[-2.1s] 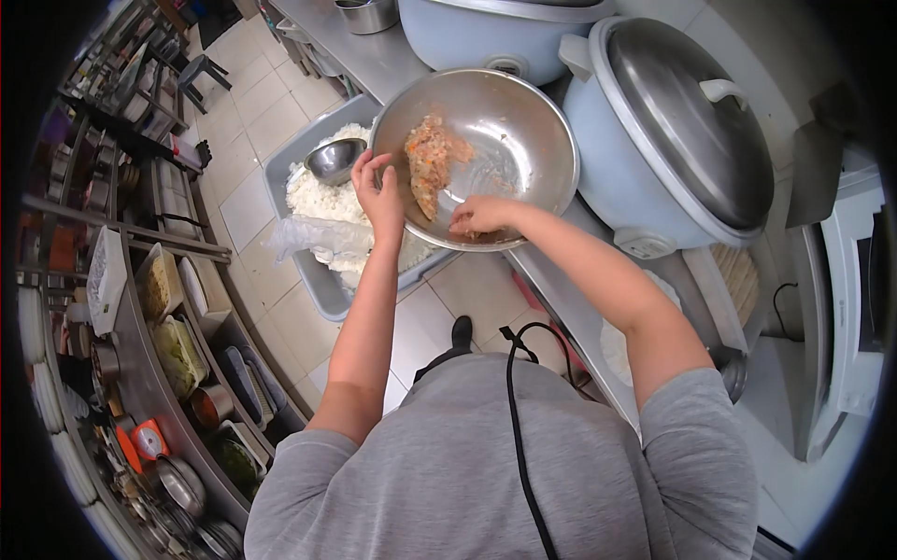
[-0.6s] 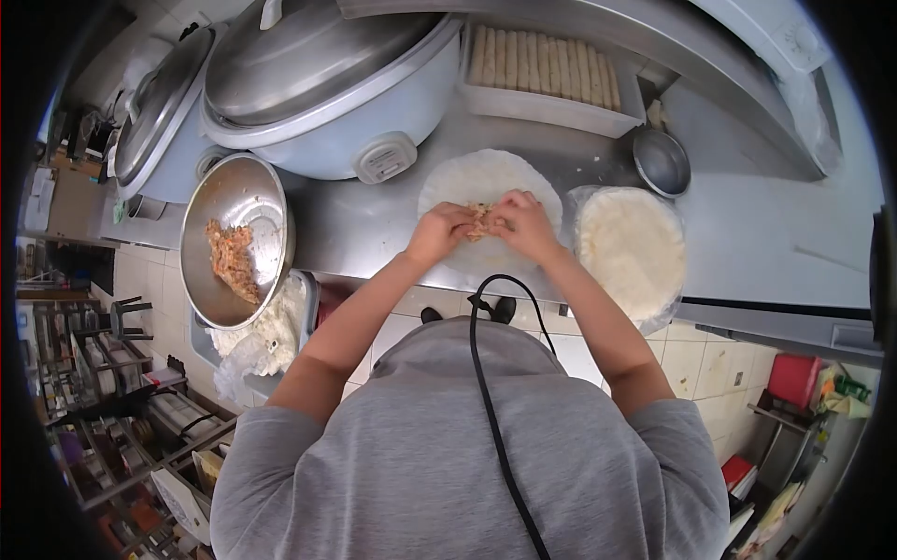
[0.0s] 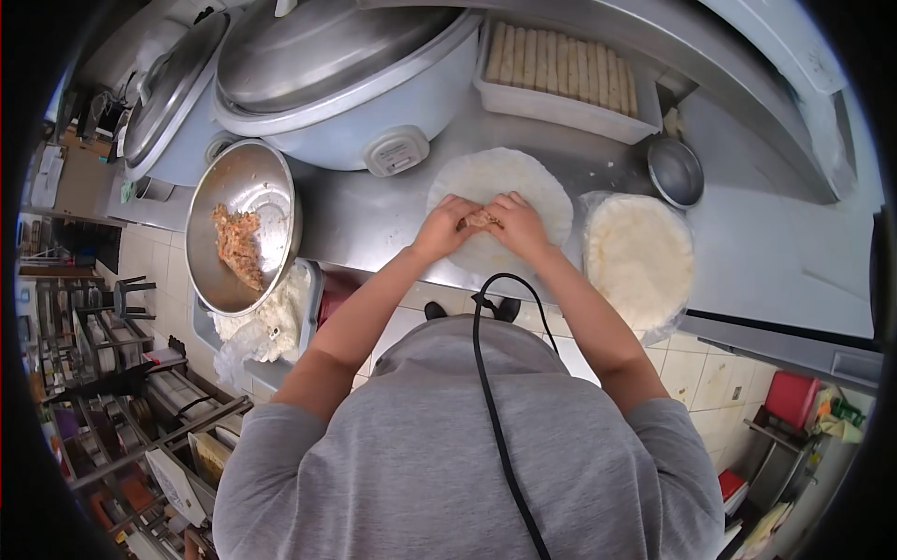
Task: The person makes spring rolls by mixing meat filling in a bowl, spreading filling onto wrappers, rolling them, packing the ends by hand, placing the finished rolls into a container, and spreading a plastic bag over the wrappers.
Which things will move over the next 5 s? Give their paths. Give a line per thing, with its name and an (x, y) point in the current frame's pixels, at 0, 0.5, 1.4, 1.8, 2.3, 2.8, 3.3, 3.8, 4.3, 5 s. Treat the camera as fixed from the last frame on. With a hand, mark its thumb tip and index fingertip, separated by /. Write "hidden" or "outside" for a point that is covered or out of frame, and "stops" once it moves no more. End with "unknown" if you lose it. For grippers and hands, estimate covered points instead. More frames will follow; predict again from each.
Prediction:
portion of orange meat filling: (479, 220) (473, 223) (461, 216) (458, 216) (460, 214) (480, 217) (496, 217) (503, 216) stops
left hand: (475, 234)/(479, 207) (463, 222)/(469, 214) (444, 220)/(450, 206) (443, 218)/(448, 207) (450, 221)/(447, 211) (478, 220)/(475, 212) (499, 219)/(499, 211) (519, 216)/(520, 209) (535, 214)/(536, 208) (540, 221)/(548, 199)
right hand: (488, 229)/(485, 209) (480, 225)/(475, 216) (474, 220)/(471, 206) (463, 223)/(462, 203) (457, 224)/(458, 206) (481, 222)/(482, 210) (499, 220)/(501, 209) (521, 226)/(525, 211) (535, 225)/(540, 210) (547, 230)/(549, 206)

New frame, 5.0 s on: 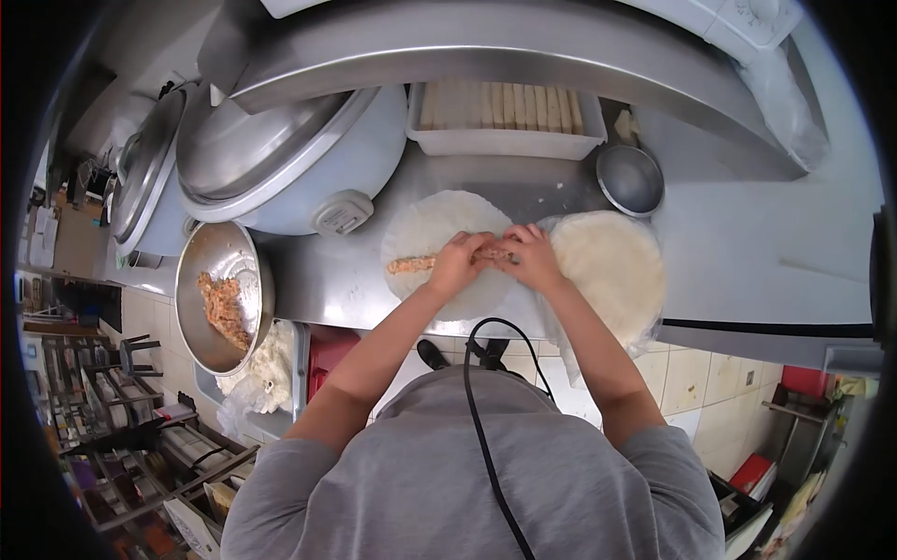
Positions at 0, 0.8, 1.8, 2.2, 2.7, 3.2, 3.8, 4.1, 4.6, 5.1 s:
left hand: (486, 259)/(491, 237) (395, 273)/(393, 251) (423, 271)/(421, 261) (415, 274)/(408, 255) (429, 267)/(428, 260) (450, 264)/(447, 256) (461, 261)/(463, 254) (471, 258)/(475, 251) (494, 257)/(494, 251) (502, 257)/(502, 249)
right hand: (498, 266)/(497, 242) (410, 273)/(405, 253) (431, 275)/(433, 259) (419, 277)/(420, 258) (443, 270)/(445, 256) (452, 269)/(455, 253) (469, 266)/(471, 252) (485, 265)/(486, 249) (511, 259)/(509, 247) (513, 255)/(513, 249)

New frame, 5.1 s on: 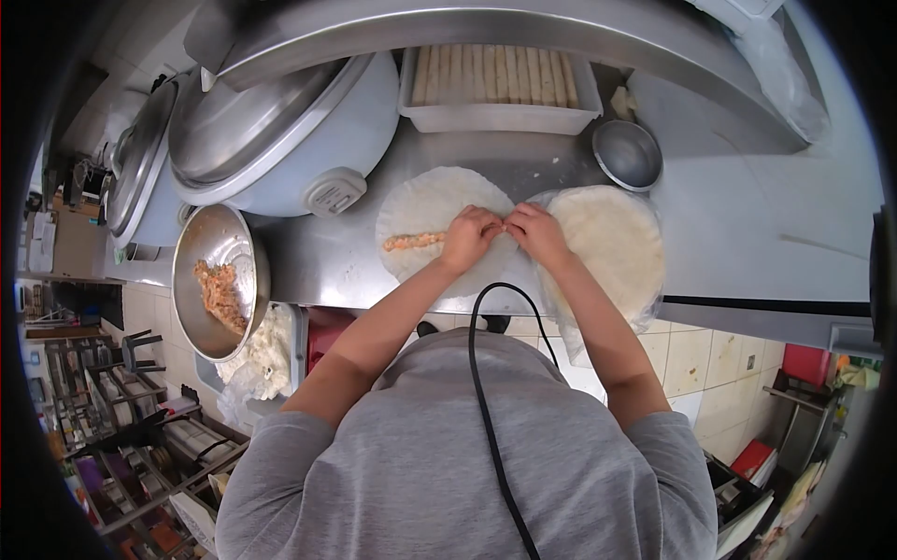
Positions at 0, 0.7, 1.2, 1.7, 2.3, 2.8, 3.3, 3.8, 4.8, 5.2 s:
round white spring roll wrapper: (447, 231) (447, 231) (447, 231) (447, 231) (439, 212) (443, 211) (441, 218) (446, 219) (446, 228) (447, 229)
left hand: (498, 232)/(498, 224) (321, 214)/(336, 202) (264, 269)/(254, 261) (403, 253)/(401, 224) (398, 230)/(390, 230) (425, 245)/(422, 233) (411, 215)/(406, 211) (427, 211)/(418, 206) (459, 200)/(450, 193) (461, 201)/(453, 193)
right hand: (509, 229)/(509, 224) (472, 211)/(467, 206) (488, 243)/(481, 222) (489, 265)/(485, 247) (478, 205)/(482, 196) (454, 224)/(448, 206) (432, 250)/(430, 234) (390, 263)/(385, 242) (481, 256)/(484, 237) (488, 255)/(490, 240)

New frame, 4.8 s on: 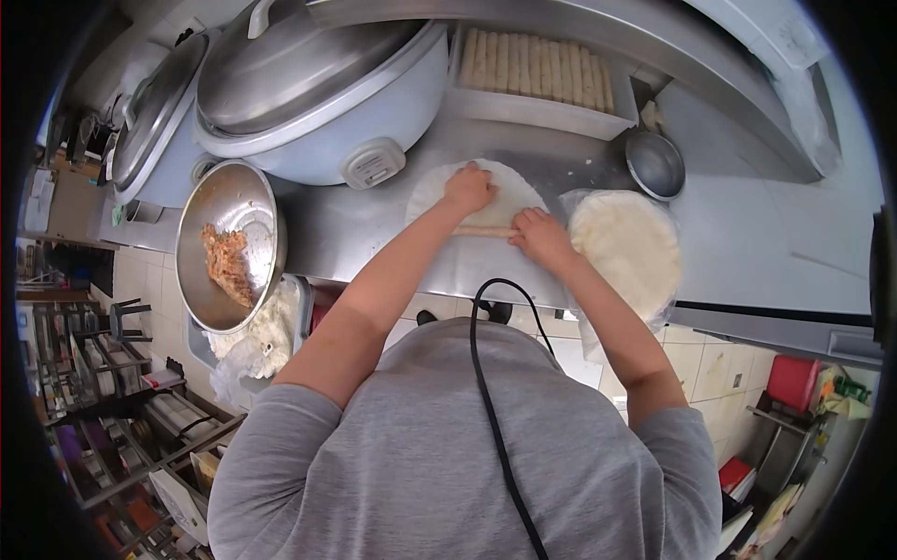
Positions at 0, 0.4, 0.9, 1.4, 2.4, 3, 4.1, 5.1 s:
left hand: (495, 187)/(485, 180) (497, 189)/(487, 181) (446, 241)/(459, 204) (427, 240)/(437, 211) (455, 252)/(461, 230) (439, 223)/(440, 194) (469, 235)/(474, 217) (446, 236)/(442, 221)
right hand: (513, 245)/(518, 226) (521, 245)/(524, 230) (459, 247)/(462, 232) (482, 243)/(490, 230) (498, 248)/(488, 234) (522, 226)/(518, 202) (512, 236)/(507, 220) (531, 255)/(509, 215)

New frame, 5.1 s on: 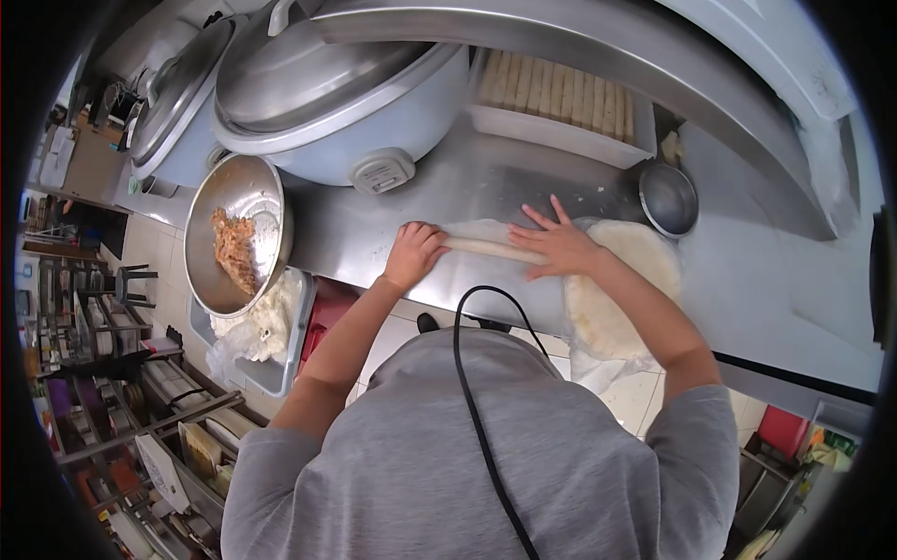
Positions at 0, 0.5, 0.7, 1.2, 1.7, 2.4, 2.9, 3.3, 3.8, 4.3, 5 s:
round white spring roll wrapper: (484, 245) (484, 247) (488, 247) (492, 235) (489, 254) (513, 235) (457, 228) (432, 234) (337, 230) (403, 224) (396, 230)
left hand: (446, 250)/(445, 235) (445, 251)/(445, 236) (454, 265)/(458, 242) (478, 261)/(487, 234) (473, 262)/(484, 247) (531, 236)/(536, 224) (489, 218)/(491, 221) (476, 240)/(478, 242) (255, 114)/(287, 187) (424, 231)/(406, 155) (439, 221)/(435, 225)
right hand: (529, 279)/(512, 236) (528, 283)/(506, 240) (532, 289)/(525, 252) (517, 261)/(513, 243) (517, 266)/(508, 252) (515, 236)/(514, 218) (434, 254)/(453, 223) (418, 302)/(435, 238) (453, 236)/(468, 161) (399, 219)/(390, 198) (383, 249)/(393, 222)

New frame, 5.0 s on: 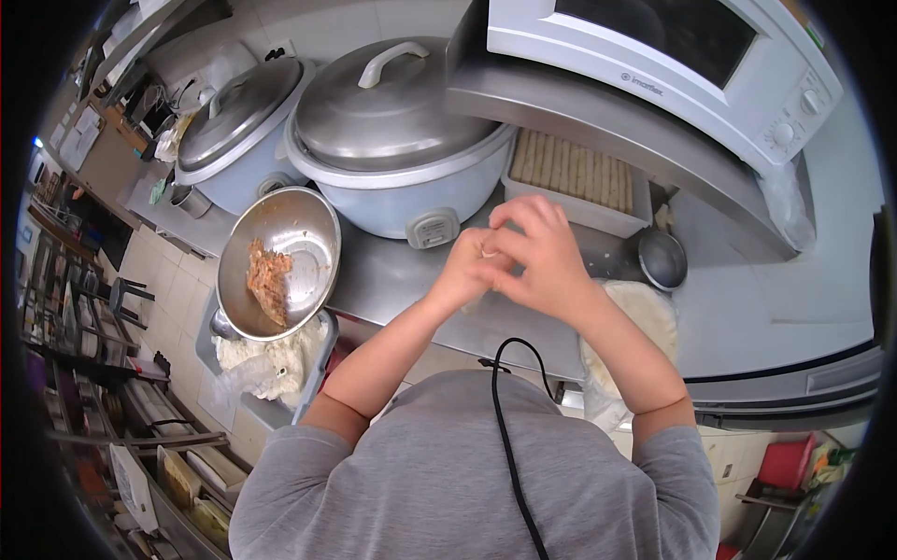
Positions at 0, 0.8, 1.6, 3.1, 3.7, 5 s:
round white spring roll wrapper: (488, 258) (495, 259) (511, 296) (639, 206) hidden hidden
clear plastic bag: (789, 209) (789, 209) (789, 209) (789, 209) (786, 194) (597, 286)
left hand: (517, 256)/(512, 259) (522, 264)/(503, 271) (478, 260)/(484, 265) (460, 294)/(456, 293) (465, 282)/(463, 283) (521, 212)/(526, 223)
right hand: (484, 268)/(492, 249) (486, 316)/(505, 263) (526, 317)/(526, 297) (634, 192)/(638, 179) (795, 193)/(802, 193) (701, 278)/(691, 276)

